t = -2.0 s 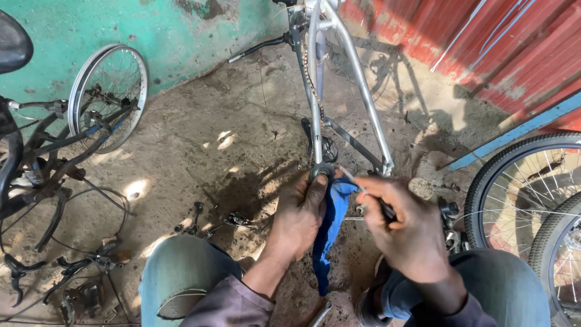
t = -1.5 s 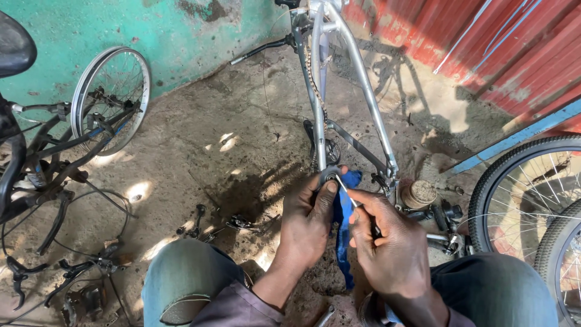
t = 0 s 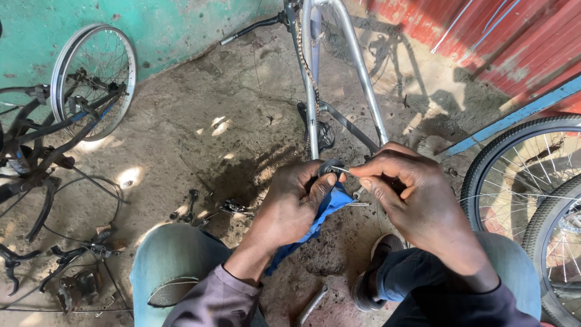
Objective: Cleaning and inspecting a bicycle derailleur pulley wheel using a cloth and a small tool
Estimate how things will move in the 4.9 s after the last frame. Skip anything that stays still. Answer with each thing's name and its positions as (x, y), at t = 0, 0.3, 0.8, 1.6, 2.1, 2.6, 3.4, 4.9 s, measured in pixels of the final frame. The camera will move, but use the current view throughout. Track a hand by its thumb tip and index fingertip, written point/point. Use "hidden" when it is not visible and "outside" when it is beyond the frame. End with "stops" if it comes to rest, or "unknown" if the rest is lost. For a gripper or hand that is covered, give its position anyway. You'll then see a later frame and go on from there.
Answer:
derailleur pulley wheel: (330, 172) (335, 181) (338, 189) (321, 160) (319, 161) (321, 164) (318, 163) (323, 187)
blue cloth: (320, 214) (326, 214) (313, 240) (319, 208) (325, 206) (331, 202) (322, 199) (320, 208)
small screwdriver: (354, 174) (355, 185) (366, 171) (353, 164) (341, 188) (344, 183) (349, 181) (337, 189)
left hand: (334, 182)/(340, 184) (331, 202)/(324, 204) (338, 202)/(345, 208) (320, 163)/(330, 162) (321, 168)/(327, 159) (326, 172)/(329, 159) (323, 173)/(327, 155) (319, 200)/(320, 195)
right hand: (363, 185)/(353, 178) (367, 194)/(355, 189) (354, 185)/(350, 170) (355, 171)/(346, 155) (342, 201)/(336, 171) (346, 196)/(339, 169) (349, 190)/(341, 164) (361, 203)/(340, 190)

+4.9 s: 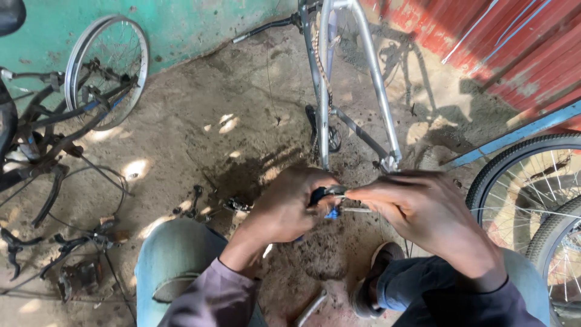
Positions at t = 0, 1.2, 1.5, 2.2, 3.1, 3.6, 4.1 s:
derailleur pulley wheel: (334, 191) (329, 166) (328, 167) (335, 170) (338, 177) (334, 176) (339, 171)
blue cloth: (330, 212) (326, 213) (342, 212) (341, 216) (346, 211) (345, 223) (345, 217)
small screwdriver: (350, 193) (376, 186) (385, 193) (365, 179) (357, 175) (350, 182) (386, 173)
left hand: (330, 204)/(331, 199) (334, 178)/(339, 169) (331, 176)/(338, 175) (337, 181)/(339, 170) (336, 193)/(343, 184) (337, 188)/(348, 182) (338, 182)/(345, 171)
right hand: (372, 209)/(353, 194) (350, 195)/(355, 195) (358, 191)/(367, 190) (346, 184)/(347, 179) (348, 185)/(347, 172) (345, 187)/(348, 177) (363, 180)/(365, 176)

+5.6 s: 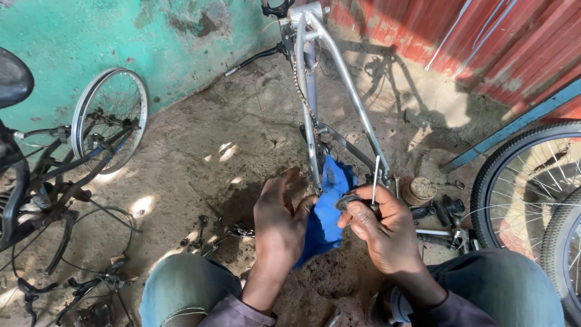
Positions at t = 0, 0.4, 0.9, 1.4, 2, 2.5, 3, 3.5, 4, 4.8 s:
derailleur pulley wheel: (349, 202) (344, 196) (343, 194) (328, 198) (312, 191) (292, 193) (297, 192) (310, 195) (292, 193) (292, 192)
blue cloth: (325, 213) (332, 213) (327, 219) (329, 235) (314, 222) (300, 211) (307, 207) (314, 212) (302, 203) (302, 209)
small screwdriver: (374, 193) (370, 186) (375, 203) (357, 222) (350, 200) (313, 188) (311, 193) (329, 197) (328, 208) (317, 208)
left hand: (316, 202)/(293, 168) (315, 198)/(313, 195) (325, 213)/(330, 213) (323, 204)/(324, 211) (307, 194)/(310, 203) (288, 198)/(290, 199) (293, 197)/(297, 197) (304, 200)/(307, 208) (282, 196)/(291, 204) (285, 197)/(290, 199)
right hand: (353, 210)/(350, 199) (347, 200)/(344, 196) (349, 203)/(352, 198) (332, 219)/(330, 201) (359, 213)/(345, 187) (335, 200)/(315, 185) (322, 197)/(314, 190) (313, 203)/(322, 194) (315, 211)/(327, 208) (331, 216)/(325, 207)

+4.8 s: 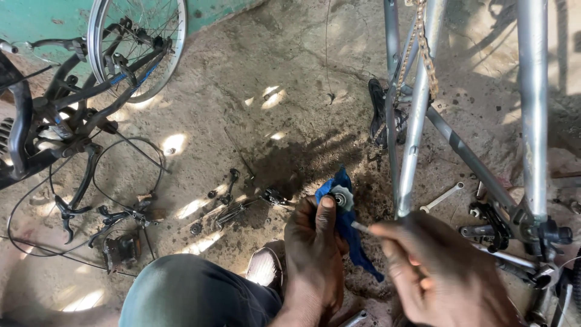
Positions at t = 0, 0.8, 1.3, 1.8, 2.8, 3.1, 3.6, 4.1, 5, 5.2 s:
derailleur pulley wheel: (340, 199) (357, 202) (357, 205) (364, 214) (356, 193) (360, 195) (366, 208) (377, 222) (366, 212) (369, 209)
blue cloth: (349, 227) (362, 221) (355, 204) (362, 241) (365, 215) (365, 219) (375, 226) (369, 223) (365, 205) (365, 218)
small screwdriver: (370, 232) (372, 213) (379, 226) (380, 223) (396, 210) (383, 210) (388, 212) (387, 223) (388, 227) (391, 221)
left hand: (328, 203)/(336, 206) (357, 217)/(353, 208) (358, 220)/(350, 213) (360, 217)/(367, 215) (343, 205)/(348, 203) (350, 207)/(350, 207) (357, 211)/(368, 217) (374, 207)/(372, 232) (359, 202)/(355, 209) (367, 206)/(367, 204)
right hand: (388, 251)/(383, 236) (398, 248)/(378, 209) (388, 252)/(382, 214) (408, 252)/(383, 221) (425, 241)/(403, 212) (414, 245)/(394, 211) (428, 235)/(398, 213) (428, 241)/(399, 216) (427, 253)/(394, 212) (418, 238)/(401, 214)

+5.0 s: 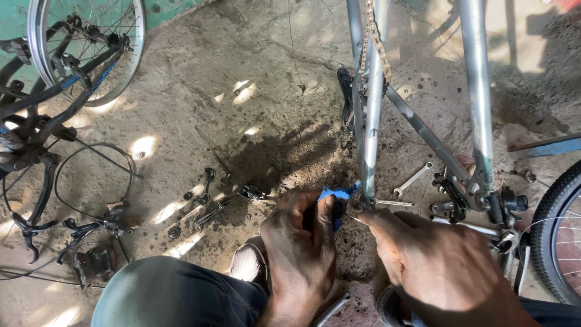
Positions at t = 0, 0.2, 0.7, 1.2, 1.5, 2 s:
blue cloth: (336, 202) (337, 214) (350, 219) (328, 207) (320, 183) (341, 176)
small screwdriver: (361, 221) (363, 214) (358, 205) (354, 213) (352, 217) (374, 163)
left hand: (330, 199)/(327, 206) (338, 202)/(338, 200) (334, 206)/(333, 199) (332, 214)/(329, 204) (333, 215)/(332, 205) (346, 151)/(356, 146)
right hand: (400, 242)/(365, 205) (390, 228)/(373, 207) (388, 221)/(370, 201) (383, 238)/(367, 216) (384, 238)/(358, 216) (392, 174)/(382, 158)

